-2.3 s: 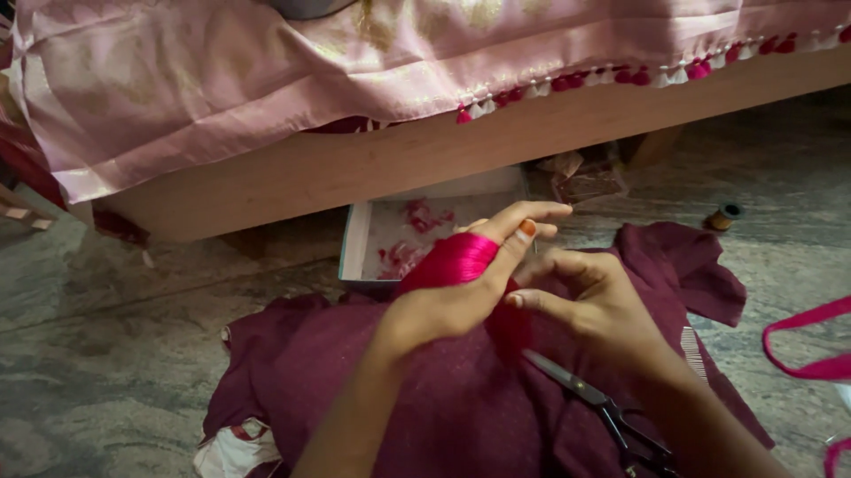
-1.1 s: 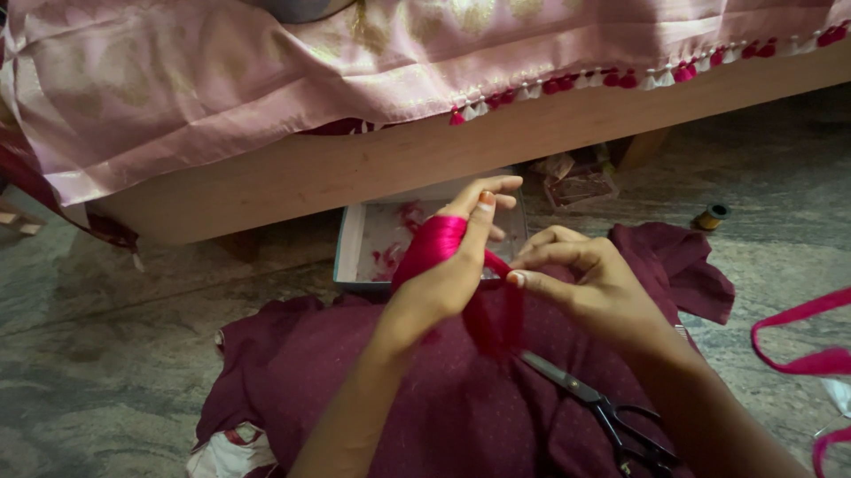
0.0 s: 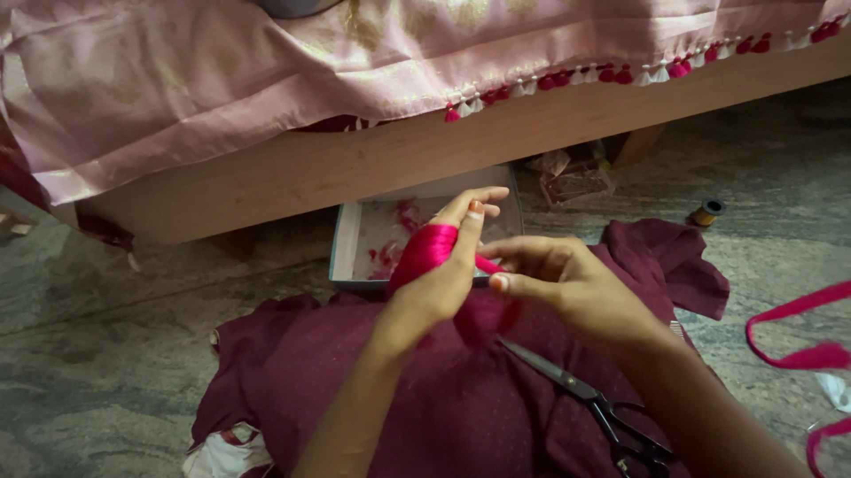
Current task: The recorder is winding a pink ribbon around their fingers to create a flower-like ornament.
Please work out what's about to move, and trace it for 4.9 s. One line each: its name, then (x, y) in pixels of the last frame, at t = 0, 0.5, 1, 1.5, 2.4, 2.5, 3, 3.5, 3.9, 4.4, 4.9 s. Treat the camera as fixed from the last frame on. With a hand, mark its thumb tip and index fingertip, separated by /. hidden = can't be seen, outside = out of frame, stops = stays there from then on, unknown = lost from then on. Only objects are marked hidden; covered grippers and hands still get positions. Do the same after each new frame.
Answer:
bright pink silky ribbon bundle: (429, 254) (418, 254) (396, 251) (437, 280) (421, 295) (419, 285) (406, 247) (405, 243) stops
left hand: (476, 202)/(503, 190) (458, 200)/(485, 190) (444, 186)/(482, 171) (500, 251)/(514, 191) (445, 218)/(453, 199) (445, 207)/(461, 199) (440, 178)/(477, 186) (446, 178)/(486, 186) (454, 184)/(490, 190) (446, 177)/(481, 182) (445, 183)/(478, 186)
right hand: (502, 282)/(482, 262) (508, 282)/(495, 283) (563, 419)/(524, 400) (489, 290)/(471, 278) (485, 292)/(468, 249) (477, 294)/(457, 247) (470, 260)/(460, 254) (478, 261)/(469, 241) (480, 267)/(474, 264) (480, 261)/(474, 255) (481, 258)/(476, 252)

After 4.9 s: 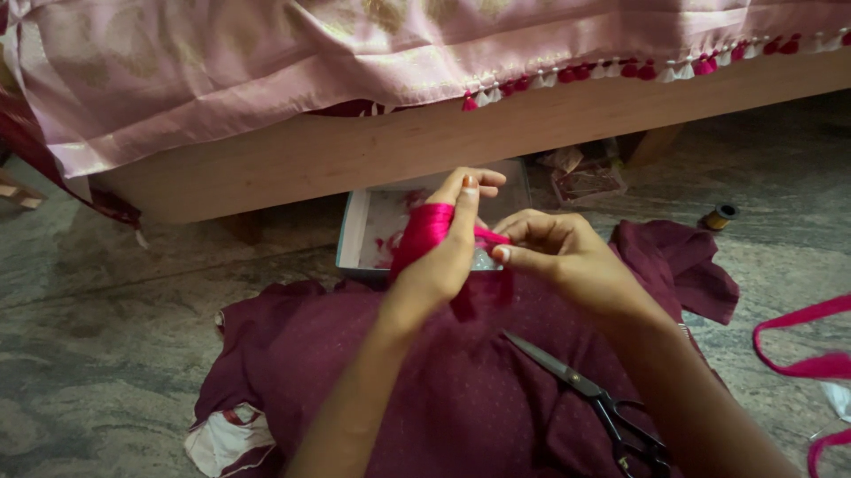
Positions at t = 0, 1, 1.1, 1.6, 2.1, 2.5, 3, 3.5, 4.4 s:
bright pink silky ribbon bundle: (427, 235) (395, 244) (394, 250) (421, 283) (396, 290) (419, 295) (416, 253) (432, 242) (412, 238)
left hand: (467, 180)/(500, 184) (443, 171)/(484, 161) (448, 179)/(478, 160) (476, 232)/(480, 195) (399, 216)/(431, 206) (454, 220)/(478, 214) (464, 181)/(488, 177) (481, 173)/(510, 175) (444, 172)/(484, 174)
right hand: (500, 257)/(494, 251) (549, 402)/(538, 399) (574, 398)/(577, 384) (473, 290)/(453, 300) (495, 337)/(479, 351) (477, 327)/(461, 291) (483, 262)/(475, 256) (507, 271)/(501, 263) (517, 278)/(502, 289)

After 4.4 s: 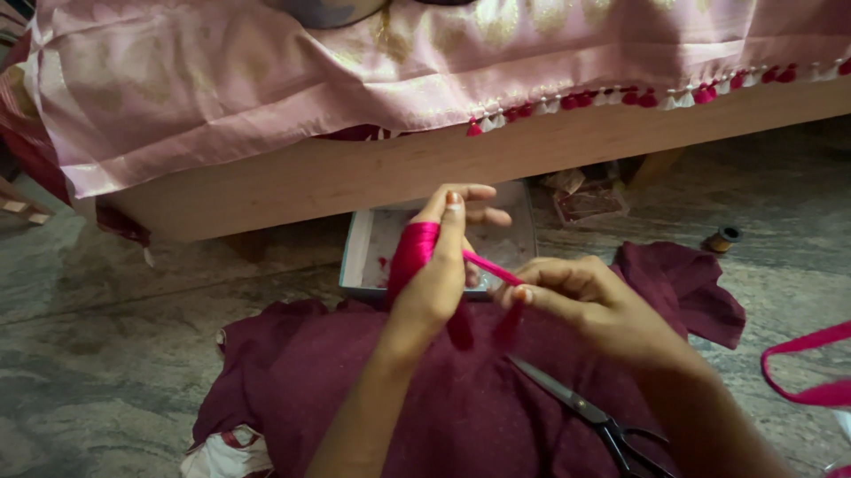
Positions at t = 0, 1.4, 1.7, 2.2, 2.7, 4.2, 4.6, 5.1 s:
bright pink silky ribbon bundle: (416, 256) (425, 300) (437, 297) (437, 273) (426, 245) (415, 243) (401, 271) (469, 306)
left hand: (448, 193)/(487, 195) (462, 232)/(476, 220) (455, 228)/(483, 231) (478, 206)/(502, 207) (469, 174)/(500, 180) (451, 173)/(483, 181) (413, 187)/(425, 166) (512, 230)/(522, 212)
right hand: (519, 297)/(505, 308) (507, 329)/(487, 342) (518, 344)/(497, 350) (504, 311)/(493, 288) (506, 285)/(498, 279) (548, 300)/(534, 303) (564, 393)/(555, 397) (516, 305)/(491, 295)

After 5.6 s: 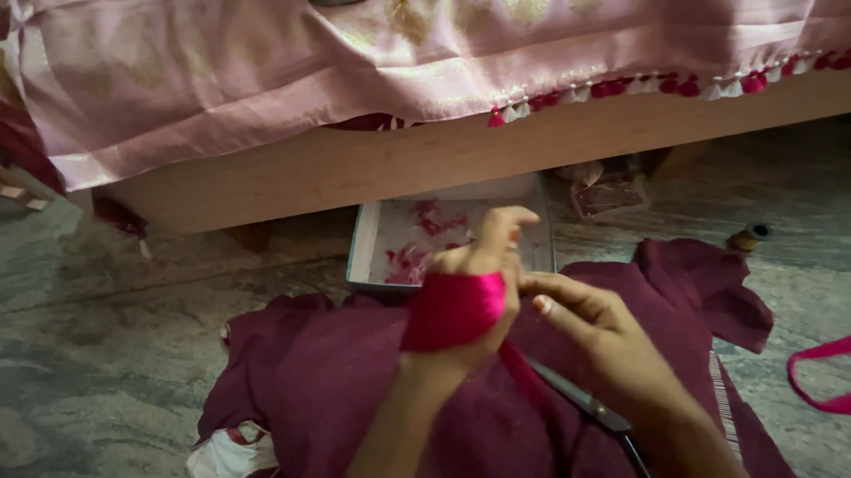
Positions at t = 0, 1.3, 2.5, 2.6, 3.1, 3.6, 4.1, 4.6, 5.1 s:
bright pink silky ribbon bundle: (455, 309) (447, 315) (474, 234) (477, 232) (489, 227) (486, 221) (474, 218) (448, 220) (504, 284)
left hand: (497, 239)/(512, 212) (462, 257)/(493, 263) (553, 151)/(578, 159) (558, 149)/(583, 158) (581, 150)/(602, 158) (556, 148)/(577, 167) (530, 148)/(546, 165) (507, 153)/(542, 160) (576, 242)/(589, 214)
right hand: (536, 306)/(509, 287) (529, 368)/(523, 395) (561, 299)/(555, 281) (566, 305)/(559, 287) (587, 286)/(566, 271) (593, 282)/(575, 263) (588, 269)/(567, 246) (605, 397)/(586, 385) (550, 302)/(527, 275)

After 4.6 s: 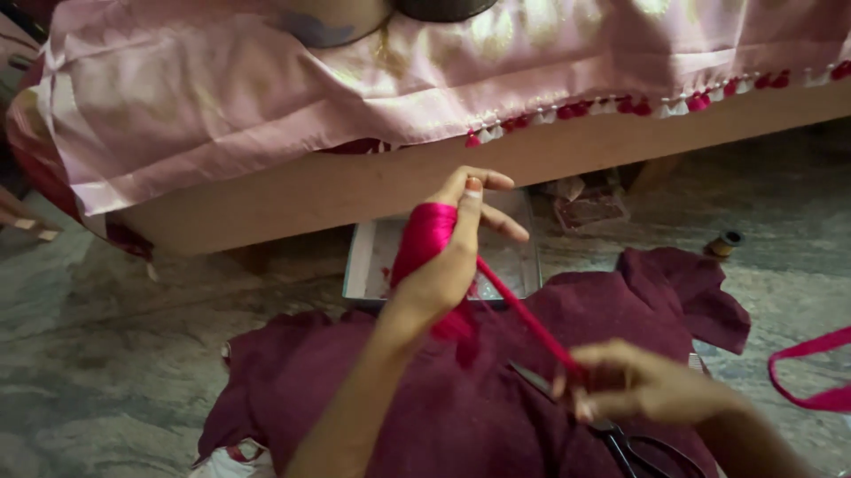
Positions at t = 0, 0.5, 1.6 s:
bright pink silky ribbon bundle: (427, 242) (480, 300) (460, 387)
left hand: (475, 181)/(508, 185) (540, 259)/(552, 233) (446, 381)/(501, 407)
right hand: (582, 406)/(565, 395) (524, 315)/(503, 291) (541, 316)/(534, 323)

